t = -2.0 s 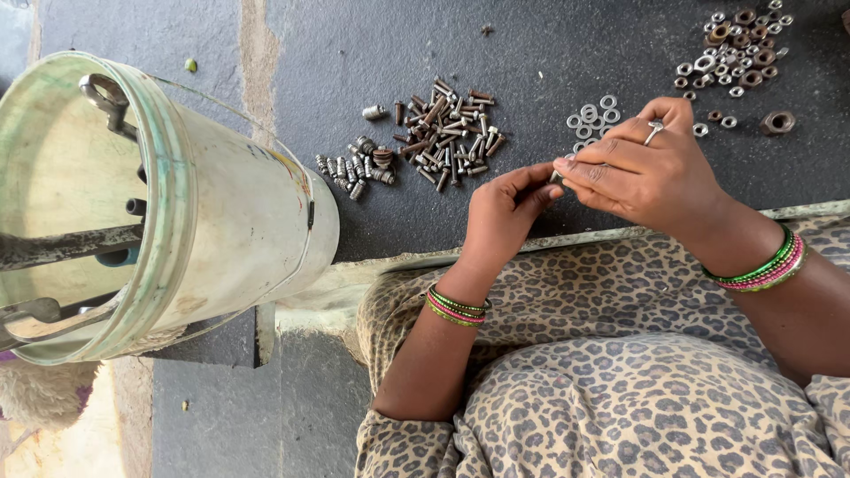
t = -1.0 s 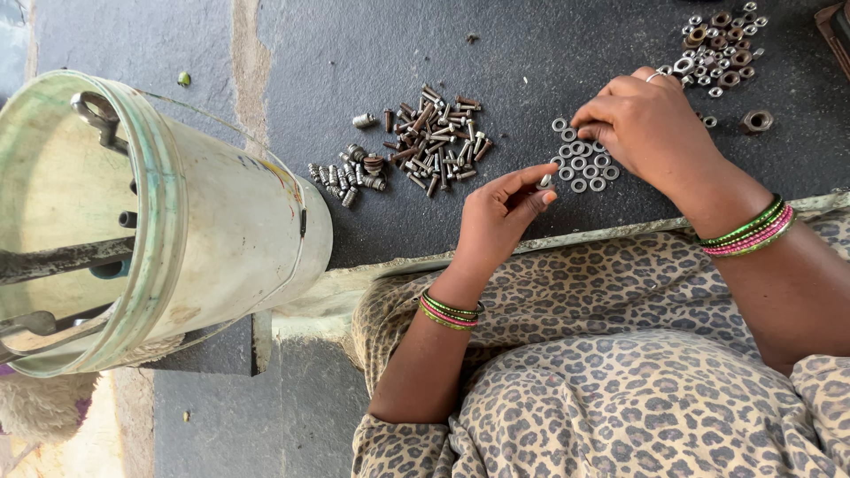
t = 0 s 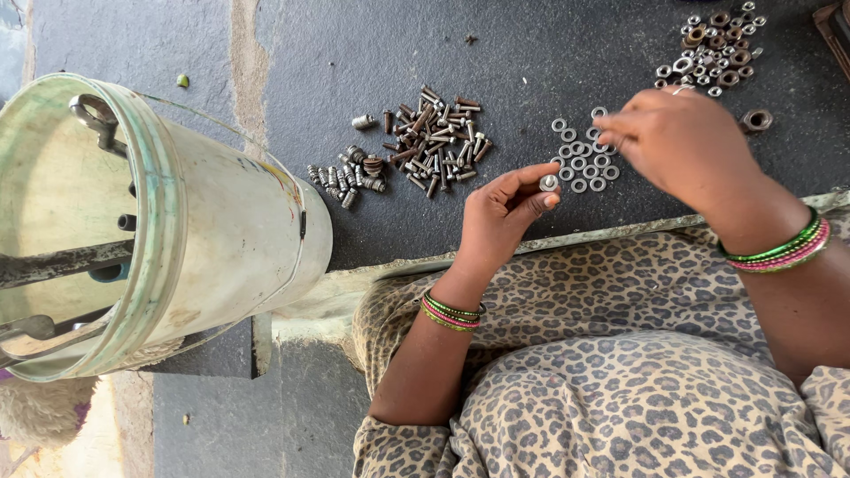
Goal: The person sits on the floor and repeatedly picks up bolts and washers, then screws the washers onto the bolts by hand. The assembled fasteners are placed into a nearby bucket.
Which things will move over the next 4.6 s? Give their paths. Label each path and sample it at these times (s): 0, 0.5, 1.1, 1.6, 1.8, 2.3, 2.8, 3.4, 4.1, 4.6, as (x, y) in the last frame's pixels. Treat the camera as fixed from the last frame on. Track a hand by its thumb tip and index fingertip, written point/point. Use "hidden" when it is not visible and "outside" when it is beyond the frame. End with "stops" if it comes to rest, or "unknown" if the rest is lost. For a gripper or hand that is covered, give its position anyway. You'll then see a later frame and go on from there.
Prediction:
flat silver washer: (600, 146) (603, 145) (559, 192) (550, 187) (553, 188) (552, 191) hidden hidden hidden hidden
flat silver washer: hidden hidden hidden (625, 144) (626, 150) (608, 161) (560, 187) stops
flat silver washer: (598, 183) (598, 183) (598, 183) (598, 183) (598, 183) (598, 183) (598, 183) (598, 183) (612, 182) (617, 182)
right hand: (609, 141)/(596, 124) (601, 152)/(606, 132) (569, 203)/(556, 182) (625, 150)/(630, 130) (628, 153)/(629, 141) (613, 161)/(609, 147) (574, 183)/(567, 170) (613, 181)/(619, 151) (619, 177)/(610, 159) (631, 173)/(622, 158)

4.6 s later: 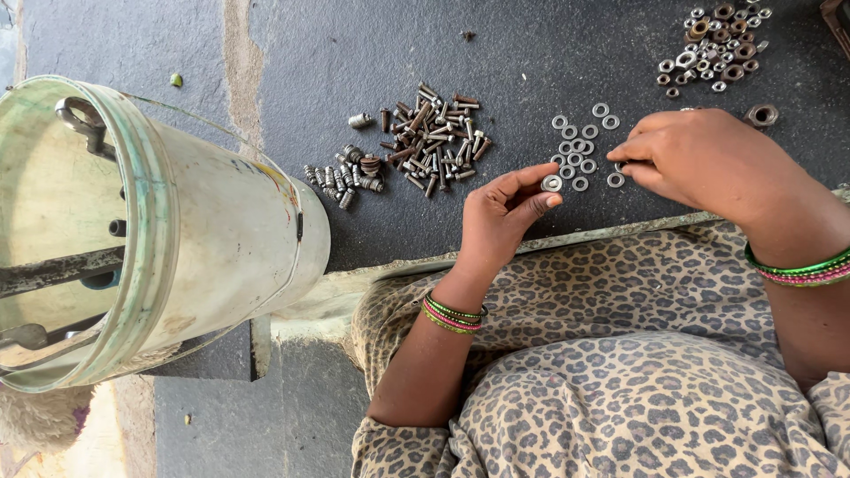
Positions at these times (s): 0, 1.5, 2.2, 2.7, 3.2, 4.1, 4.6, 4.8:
flat silver washer: (615, 179) (566, 193) (549, 181) (550, 183) (551, 185) hidden hidden hidden
flat silver washer: (579, 183) hidden hidden (586, 169) (606, 174) (567, 177) (556, 187) (556, 190)
right hand: (629, 170)/(620, 155) (580, 197)/(572, 183) (588, 185)/(592, 168) (594, 178)/(588, 160) (616, 181)/(615, 170) (566, 188)/(571, 166) (571, 188)/(563, 174) (568, 195)/(565, 178)

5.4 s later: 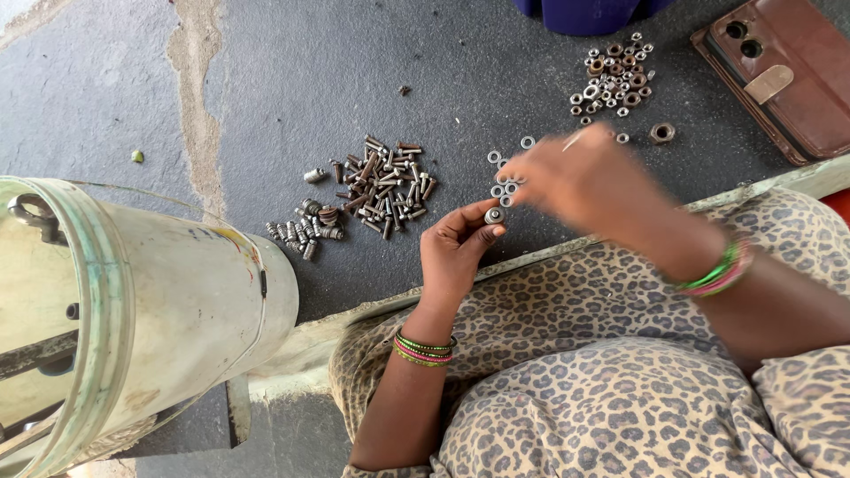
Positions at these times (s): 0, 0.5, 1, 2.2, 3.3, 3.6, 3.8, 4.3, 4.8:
steel bolt: (494, 216) (498, 215) (505, 219) (494, 209) (499, 215) (498, 215) (480, 206) (321, 216) (307, 221)
small hex nut: hidden (616, 108) (512, 217) (495, 205) (505, 212) (507, 210) (486, 200) (323, 211) hidden
left hand: (500, 228)/(495, 203) (503, 227)/(499, 200) (508, 229)/(504, 202) (500, 220)/(495, 196) (499, 223)/(494, 199) (495, 223)/(494, 199) (474, 217)/(473, 200) (328, 221)/(312, 218) (331, 226)/(292, 212)
right hand: (516, 203)/(514, 174) (618, 116)/(620, 104) (524, 223)/(510, 210) (521, 234)/(509, 209) (514, 219)/(512, 208) (511, 221)/(510, 200) (508, 212)/(499, 179) (489, 209)/(474, 173) (491, 197)/(492, 181)

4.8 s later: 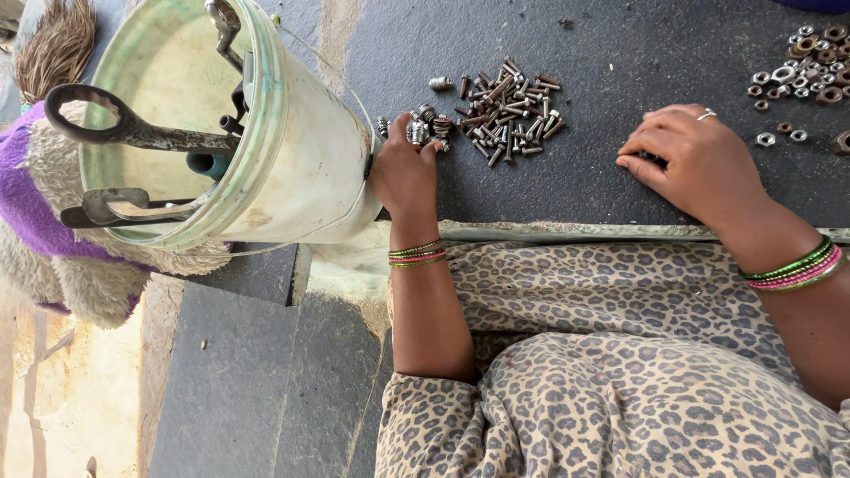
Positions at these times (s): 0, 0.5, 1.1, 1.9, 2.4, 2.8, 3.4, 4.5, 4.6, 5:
dark steel bolt: hidden hidden (600, 171) (616, 175) (618, 177) (619, 176) (618, 171) (622, 178) (623, 178) (615, 182)
flat silver washer: hidden hidden hidden hidden (692, 175) (681, 164) (629, 167) (627, 178) (627, 177) hidden
flat silver washer: hidden hidden hidden hidden (665, 159) (665, 159) hidden (667, 162) (668, 163) (630, 178)
left hand: (437, 146)/(406, 119) (481, 171)/(471, 155) (599, 172)/(597, 163) (622, 180)/(617, 168) (622, 182)/(618, 171) (622, 182)/(620, 170) (620, 190)/(628, 156) (625, 188)/(632, 165) stops
right hand: (618, 165)/(626, 150) (685, 147)/(671, 123) (640, 174)/(646, 150) (664, 174)/(657, 146) (695, 162)/(699, 149) (678, 169)/(689, 159) (639, 178)/(649, 160) (664, 171)/(675, 150) (666, 172)/(677, 156) (646, 184)/(642, 170)

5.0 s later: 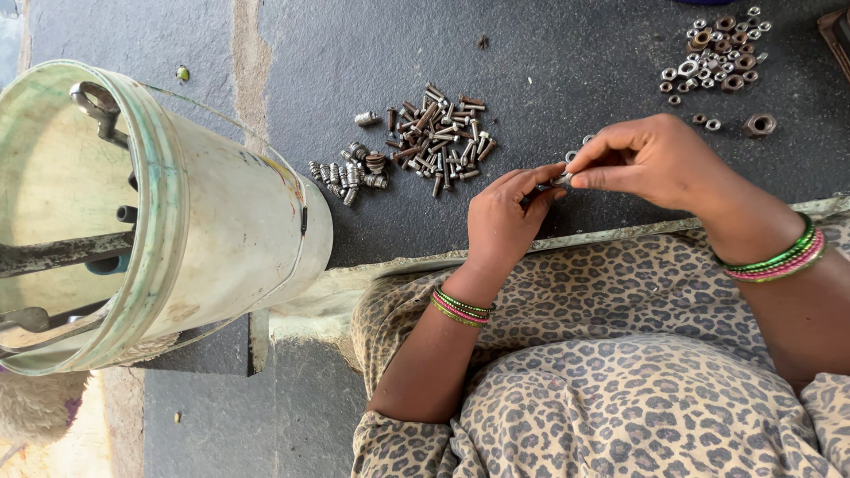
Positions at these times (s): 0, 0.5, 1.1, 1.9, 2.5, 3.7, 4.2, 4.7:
flat silver washer: hidden (608, 137) (618, 145) (560, 176) hidden hidden hidden hidden
flat silver washer: (602, 167) (602, 167) (602, 167) (600, 171) (555, 176) hidden hidden hidden
flat silver washer: (588, 139) (588, 139) (588, 139) (588, 139) (588, 139) (552, 175) hidden hidden
flat silver washer: (586, 162) (586, 162) (586, 162) (586, 162) (586, 162) (553, 174) (550, 171) hidden
flat silver washer: (571, 157) (571, 157) (571, 157) (571, 157) (571, 157) (571, 157) (563, 166) (556, 175)
left hand: (559, 192)/(560, 165) (558, 189)/(553, 152) (560, 188)/(561, 161) (560, 191)/(561, 163) (560, 189)/(556, 158) (553, 189)/(552, 159) (551, 185)/(547, 154) (542, 186)/(551, 157)
right hand: (580, 181)/(574, 168) (610, 143)/(603, 122) (618, 153)/(625, 136) (600, 174)/(606, 157) (597, 148)/(580, 127) (571, 162)/(562, 140) (566, 173)/(562, 154) (567, 178)/(561, 163)

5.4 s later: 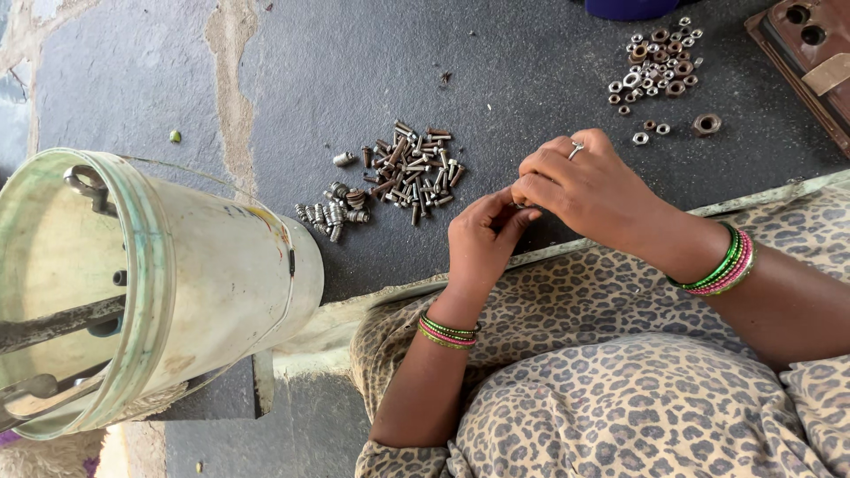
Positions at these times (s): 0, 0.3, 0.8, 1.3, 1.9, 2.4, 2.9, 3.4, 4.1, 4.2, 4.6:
dark steel bolt: (518, 201) (519, 204) (518, 206) (521, 202) (512, 204) (514, 202) (503, 190) (502, 191) (507, 195) stops
small dark hex nut: hidden hidden (651, 130) (530, 200) (525, 201) (521, 202) (507, 187) (504, 188) (509, 196) (516, 196) (520, 193)
left hand: (534, 213)/(523, 191) (531, 216)/(522, 189) (530, 214)/(521, 188) (533, 211)/(524, 186) (525, 208)/(515, 186) (522, 210)/(512, 188) (508, 196)/(502, 182) (508, 197)/(500, 184) (512, 201)/(506, 185) (513, 205)/(508, 188) (519, 204)/(510, 188)
right hand: (530, 197)/(524, 191) (596, 139)/(592, 128) (656, 119)/(670, 102) (543, 202)/(536, 190) (531, 209)/(554, 198) (528, 193)/(524, 192) (537, 182)/(531, 167) (535, 190)/(538, 174) (514, 211)/(519, 193) (513, 211)/(522, 187) (522, 199)/(528, 171)

